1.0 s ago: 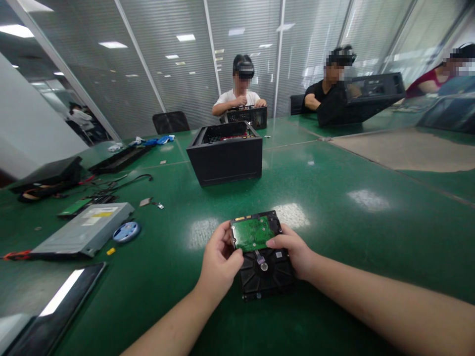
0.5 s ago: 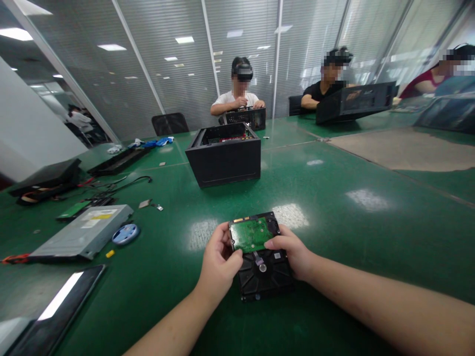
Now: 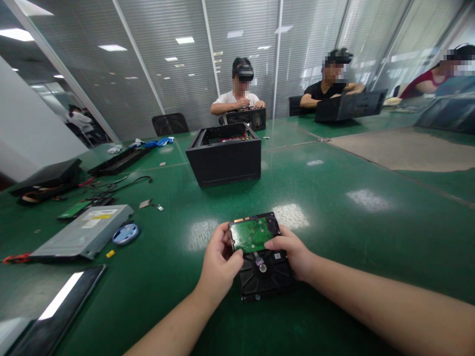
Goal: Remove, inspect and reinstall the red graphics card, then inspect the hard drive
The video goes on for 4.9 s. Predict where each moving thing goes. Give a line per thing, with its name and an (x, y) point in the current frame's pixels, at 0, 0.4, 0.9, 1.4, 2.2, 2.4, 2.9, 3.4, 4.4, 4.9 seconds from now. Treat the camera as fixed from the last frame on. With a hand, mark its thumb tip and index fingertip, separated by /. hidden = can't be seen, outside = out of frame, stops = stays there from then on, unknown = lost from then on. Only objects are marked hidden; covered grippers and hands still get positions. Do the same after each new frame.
hard drive: (260, 255) (261, 256) (260, 255) (260, 256) (260, 256) (260, 256) (261, 256) (261, 257) (225, 220) (160, 213)
left hand: (245, 250)/(241, 227) (245, 250)/(241, 227) (251, 247)/(240, 228) (251, 247)/(240, 227) (247, 250)/(241, 227) (245, 252)/(242, 228) (242, 253)/(242, 227) (245, 251)/(242, 227) (232, 243)/(214, 208) (173, 222)/(157, 209)
right hand: (267, 245)/(262, 231) (267, 245)/(261, 231) (267, 247)/(262, 233) (267, 247)/(262, 234) (267, 247)/(262, 233) (267, 245)/(262, 233) (268, 227)/(257, 236) (267, 230)/(257, 235) (266, 247)/(245, 232) (262, 266)/(241, 245)

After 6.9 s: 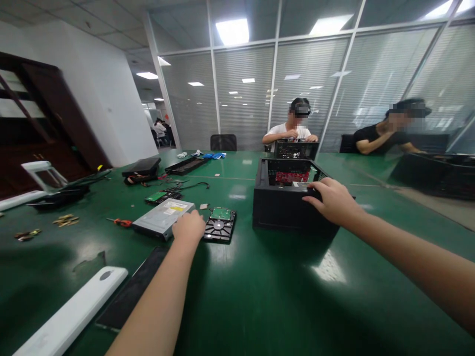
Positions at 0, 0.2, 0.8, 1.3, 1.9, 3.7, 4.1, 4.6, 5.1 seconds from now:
open black computer case: (295, 196) (309, 214) (335, 248) (381, 306) (381, 306) (381, 306) (381, 306) (381, 306) (314, 221)
left hand: (206, 218)/(199, 220) (201, 220)/(192, 225) (200, 221)/(197, 220) (199, 221)/(196, 218) (197, 219)/(196, 210) (198, 218)/(195, 217) (198, 221)/(196, 220) (198, 222)/(199, 221) (195, 225)/(198, 221)
right hand: (306, 196)/(309, 188) (329, 224)/(330, 210) unknown

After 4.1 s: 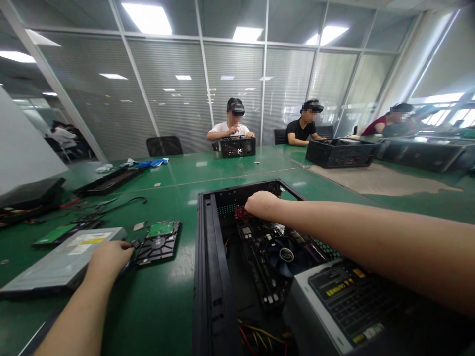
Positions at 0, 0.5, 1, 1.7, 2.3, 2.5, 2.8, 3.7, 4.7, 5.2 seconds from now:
hard drive: (159, 241) (159, 241) (159, 241) (164, 238) (173, 234) (183, 235) (257, 260) (248, 254) (229, 259) (233, 258)
open black computer case: (286, 272) (286, 272) (246, 215) (223, 182) stops
left hand: (133, 251)/(130, 249) (132, 252)/(134, 250) (127, 258)/(132, 251) (186, 240)/(162, 227) (178, 236)/(174, 222) (189, 226)/(190, 211) (240, 253)/(234, 233) (234, 245)/(229, 233) (207, 247)/(245, 239) (207, 245)/(244, 238)
right hand: (255, 210)/(253, 212) (261, 243)/(256, 228) unknown

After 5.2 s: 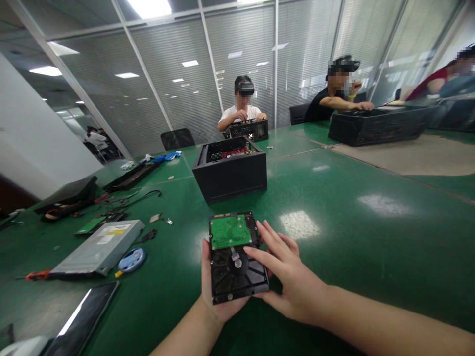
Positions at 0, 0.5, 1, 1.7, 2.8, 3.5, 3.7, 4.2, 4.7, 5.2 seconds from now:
hard drive: (237, 255) (240, 258) (241, 258) (238, 258) (239, 257) (246, 258) (257, 256) (259, 244) stops
left hand: (209, 241)/(248, 233) (211, 241)/(253, 238) (211, 240)/(253, 239) (211, 240)/(260, 245) (211, 239)/(256, 242) (220, 246)/(258, 244) (246, 249)/(243, 232) (235, 245)/(240, 233) (228, 241)/(235, 226) (261, 272)/(234, 228)
right hand: (265, 285)/(247, 251) (271, 288)/(250, 256) (264, 289)/(251, 254) (259, 308)/(256, 263) (259, 297)/(257, 236) (257, 313)/(257, 230) (261, 310)/(249, 243) (274, 232)/(261, 232) (273, 230)/(258, 233) (286, 222)/(250, 233)

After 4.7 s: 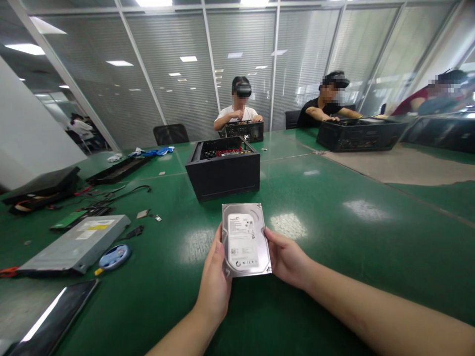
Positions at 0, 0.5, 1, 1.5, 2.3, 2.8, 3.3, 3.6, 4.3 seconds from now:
hard drive: (246, 239) (249, 240) (253, 240) (268, 250) (270, 252) (271, 252) (269, 248) (265, 252) (238, 235)
left hand: (218, 239)/(226, 224) (249, 269)/(225, 226) (261, 275)/(222, 221) (274, 301)/(238, 225) (274, 300)/(240, 229) (276, 302)/(242, 229) (268, 288)/(237, 227) (288, 315)/(261, 240) (221, 237)/(229, 228)
right hand: (263, 230)/(248, 232) (276, 222)/(240, 232) (274, 223)/(240, 236) (292, 218)/(251, 234) (292, 216)/(251, 229) (291, 217)/(252, 230) (288, 216)/(250, 229) (279, 220)/(247, 235) (260, 231)/(257, 232)

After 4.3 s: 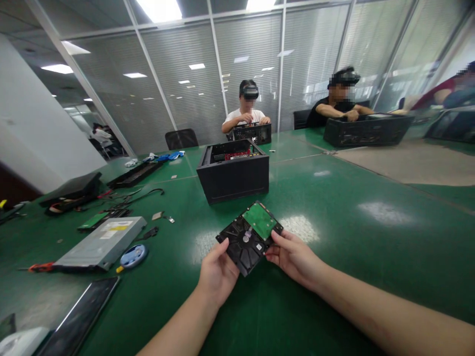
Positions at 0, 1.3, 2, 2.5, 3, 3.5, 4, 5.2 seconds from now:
hard drive: (249, 237) (253, 230) stops
left hand: (232, 239)/(239, 230) (248, 247)/(249, 237) (248, 254)/(251, 237) (252, 257)/(249, 238) (253, 258)/(250, 239) (255, 256)/(250, 239) (256, 261)/(250, 239) (253, 265)/(253, 240)
right hand: (271, 233)/(267, 235) (272, 234)/(267, 245) (272, 245)/(269, 243) (270, 256)/(267, 252) (270, 254)/(268, 249) (271, 252)/(269, 248) (270, 260)/(266, 252) (272, 267)/(269, 258)

